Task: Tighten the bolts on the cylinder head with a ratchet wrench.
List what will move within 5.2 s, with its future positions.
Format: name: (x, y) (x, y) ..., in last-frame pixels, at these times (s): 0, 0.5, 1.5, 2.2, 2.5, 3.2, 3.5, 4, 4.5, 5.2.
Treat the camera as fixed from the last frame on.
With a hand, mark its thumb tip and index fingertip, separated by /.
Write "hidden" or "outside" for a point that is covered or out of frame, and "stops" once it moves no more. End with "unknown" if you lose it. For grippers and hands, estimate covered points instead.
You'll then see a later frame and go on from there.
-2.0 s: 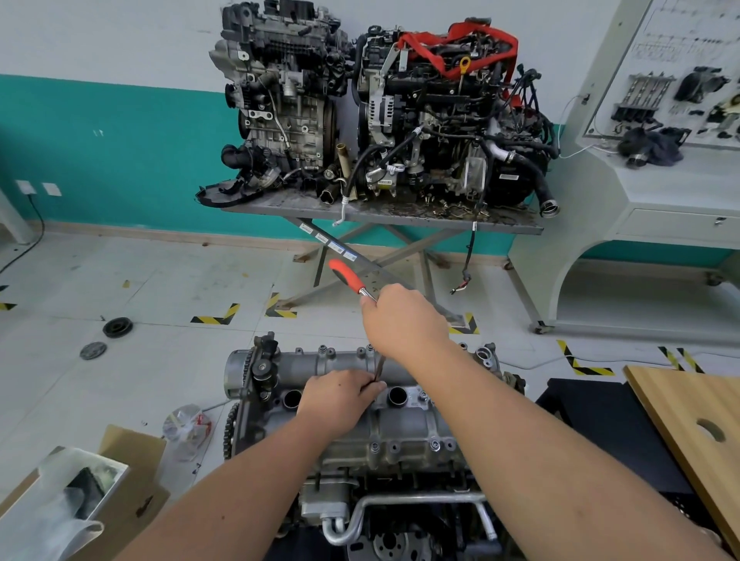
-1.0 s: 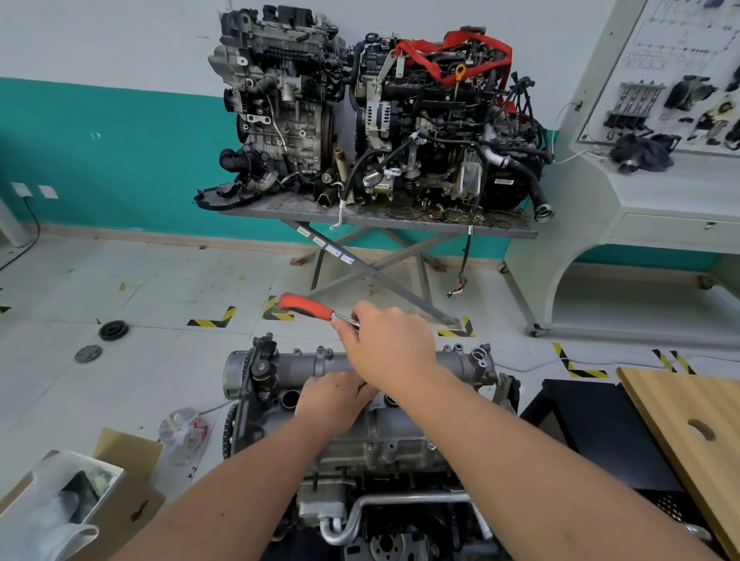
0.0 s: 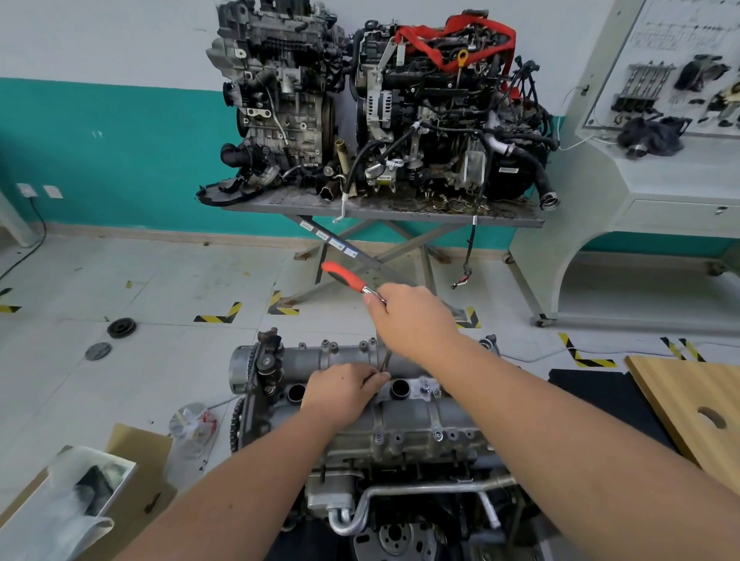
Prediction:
red-handled ratchet wrench with extension: (362, 287) (381, 282) (320, 321) (332, 305) (324, 322) (420, 310) (387, 349) (359, 355) (345, 353) (358, 284)
left hand: (384, 371)/(365, 392) (382, 368)/(361, 391) (384, 371)/(365, 390) (384, 370)/(365, 390) (386, 372)/(372, 384) (382, 372)/(362, 392) (365, 373)/(358, 390) (378, 374)/(368, 363) (383, 365)/(383, 376) (383, 365)/(365, 390)
right hand: (367, 289)/(385, 314) (363, 297)/(362, 293) (328, 317)/(351, 334) (335, 301)/(361, 315) (327, 325)/(357, 331) (371, 299)/(379, 302) (351, 320)/(338, 301) (373, 326)/(354, 327) (364, 324)/(354, 322) (357, 303)/(360, 318)

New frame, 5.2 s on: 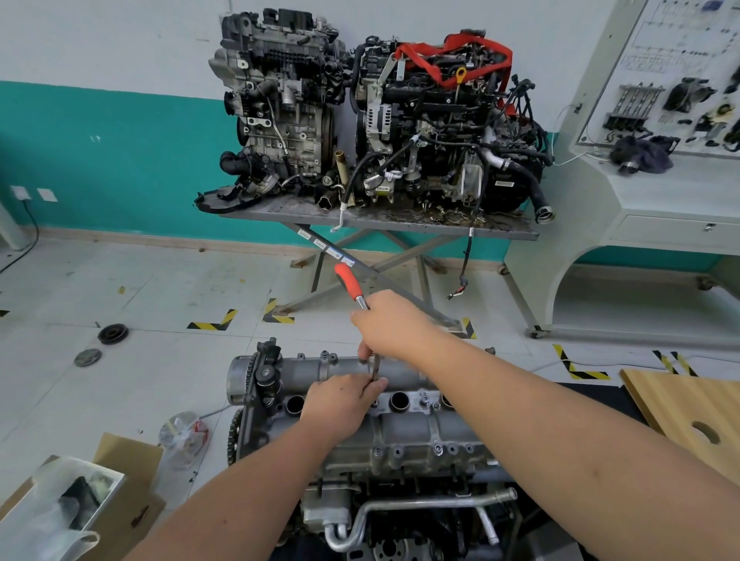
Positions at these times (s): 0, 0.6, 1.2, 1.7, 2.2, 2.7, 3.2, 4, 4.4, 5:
red-handled ratchet wrench with extension: (358, 296) (399, 293) (412, 299) (440, 312) (401, 328) (369, 363) (338, 361) (386, 297) (325, 337) (374, 294)
left hand: (382, 378)/(364, 403) (383, 378)/(365, 404) (378, 380)/(358, 405) (380, 380)/(360, 403) (375, 379)/(356, 401) (369, 382)/(361, 379) (377, 379)/(364, 400) (380, 380)/(362, 400) (382, 385)/(372, 397) (382, 385)/(366, 404)
right hand: (358, 315)/(360, 331) (363, 301)/(366, 307) (369, 310)/(382, 310) (409, 301)/(402, 307) (359, 330)/(364, 323) (368, 341)/(361, 342) (354, 336)/(339, 335) (360, 303)/(357, 306) (340, 340)/(350, 350) (367, 307)/(364, 312)

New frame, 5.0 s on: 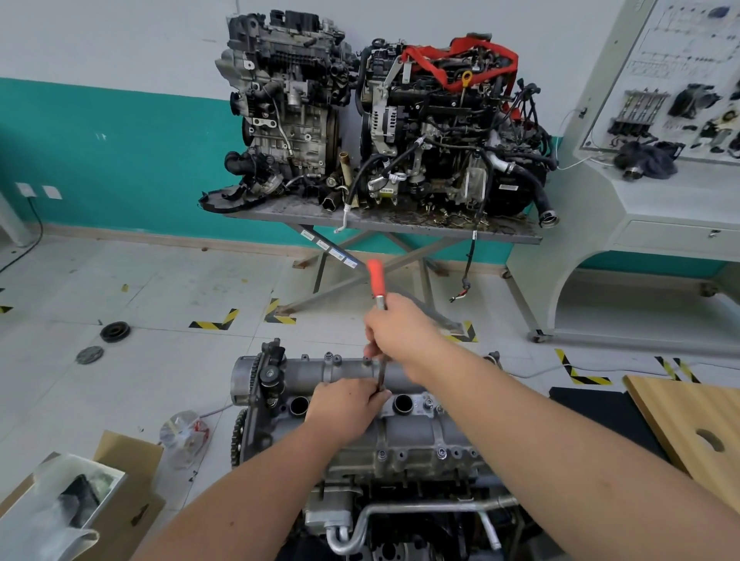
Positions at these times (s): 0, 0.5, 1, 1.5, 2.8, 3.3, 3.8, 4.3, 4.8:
red-handled ratchet wrench with extension: (379, 296) (368, 295) (321, 349) (329, 328) (364, 294) (340, 309) (321, 365) (330, 320) (365, 291)
left hand: (386, 388)/(369, 406) (386, 388)/(370, 404) (383, 385)/(372, 396) (384, 388)/(372, 401) (384, 387)/(368, 404) (383, 387)/(372, 398) (383, 386)/(374, 390) (383, 387)/(369, 402) (383, 386)/(365, 403)
right hand: (372, 309)/(369, 314) (368, 297)/(372, 315) (324, 350)/(346, 349) (332, 331)/(346, 335) (367, 297)/(374, 310) (346, 308)/(364, 320) (332, 364)/(345, 354) (333, 325)/(348, 326) (369, 295)/(378, 307)

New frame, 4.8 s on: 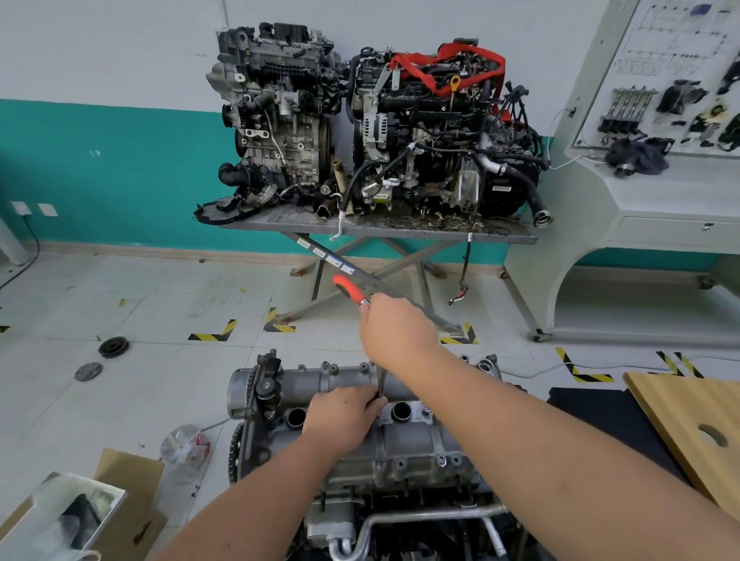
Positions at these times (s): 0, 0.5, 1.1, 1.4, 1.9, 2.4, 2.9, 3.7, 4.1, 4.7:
red-handled ratchet wrench with extension: (360, 298) (325, 334) (323, 341) (322, 341) (351, 309) (330, 339) (345, 315) (333, 316) (336, 314) (365, 301)
left hand: (381, 394)/(364, 412) (382, 393)/(371, 408) (382, 393)/(373, 403) (381, 394)/(372, 404) (383, 395)/(371, 408) (383, 395)/(372, 406) (383, 396)/(369, 408) (380, 396)/(364, 416) (382, 396)/(366, 412) (385, 396)/(379, 403)
right hand: (363, 303)/(373, 314) (331, 336)/(354, 342) (327, 346)/(349, 347) (326, 346)/(349, 348) (357, 310)/(372, 322) (337, 334)/(355, 338) (348, 316)/(364, 327) (333, 317)/(345, 327) (343, 312)/(357, 330) (366, 311)/(368, 321)

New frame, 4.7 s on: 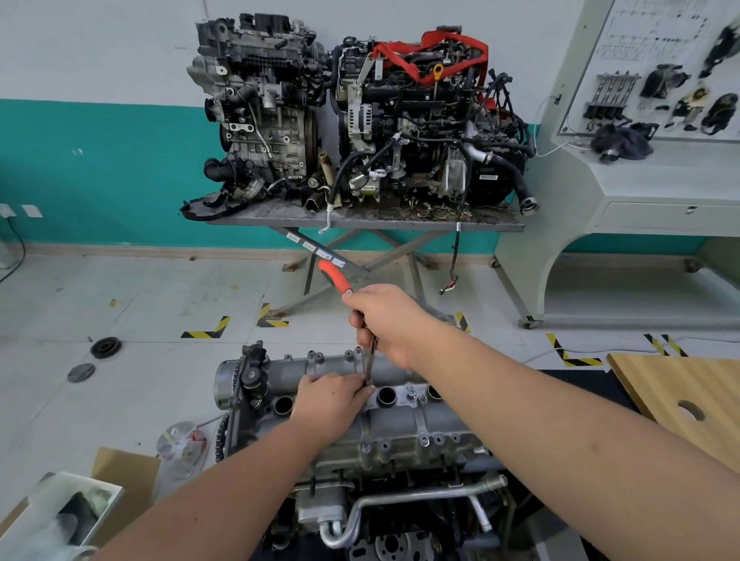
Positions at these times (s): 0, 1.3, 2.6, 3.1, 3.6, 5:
red-handled ratchet wrench with extension: (346, 289) (398, 273) (473, 304) (447, 325) (375, 298) (454, 292)
left hand: (369, 382)/(364, 389) (422, 373)/(400, 385) (421, 373)/(402, 395) (416, 372)/(401, 390) (416, 376)/(414, 389) (413, 374)/(408, 387)
right hand: (345, 298)/(347, 308) (403, 275)/(400, 287) (437, 299)/(428, 297) (423, 309)/(407, 297) (391, 299)/(403, 312) (413, 295)/(434, 293)

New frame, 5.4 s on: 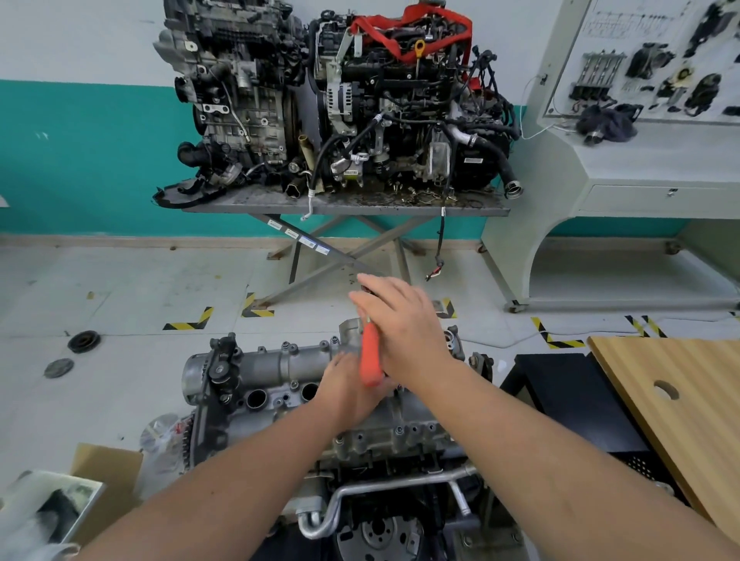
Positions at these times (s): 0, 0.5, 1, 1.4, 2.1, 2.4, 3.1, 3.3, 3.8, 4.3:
red-handled ratchet wrench with extension: (370, 332) (340, 289) (401, 283) (432, 317) (371, 281) (412, 277) (409, 331) (364, 312) (394, 276) (426, 333)
left hand: (395, 376)/(392, 354) (377, 288)/(385, 297) (399, 288)/(388, 298) (445, 310)/(406, 312) (411, 280)/(423, 293) (412, 297)/(410, 309) (443, 308)/(422, 293) (399, 277)/(417, 271) (399, 296)/(402, 310) (449, 315)/(413, 316)
right hand: (369, 315)/(356, 296) (374, 306)/(363, 298) (373, 373)/(370, 366) (381, 363)/(384, 371) (388, 368)/(394, 380) (378, 367)/(387, 374) (389, 363)/(386, 374) (389, 364)/(395, 377) (373, 365)/(383, 377) (383, 363)/(383, 372)

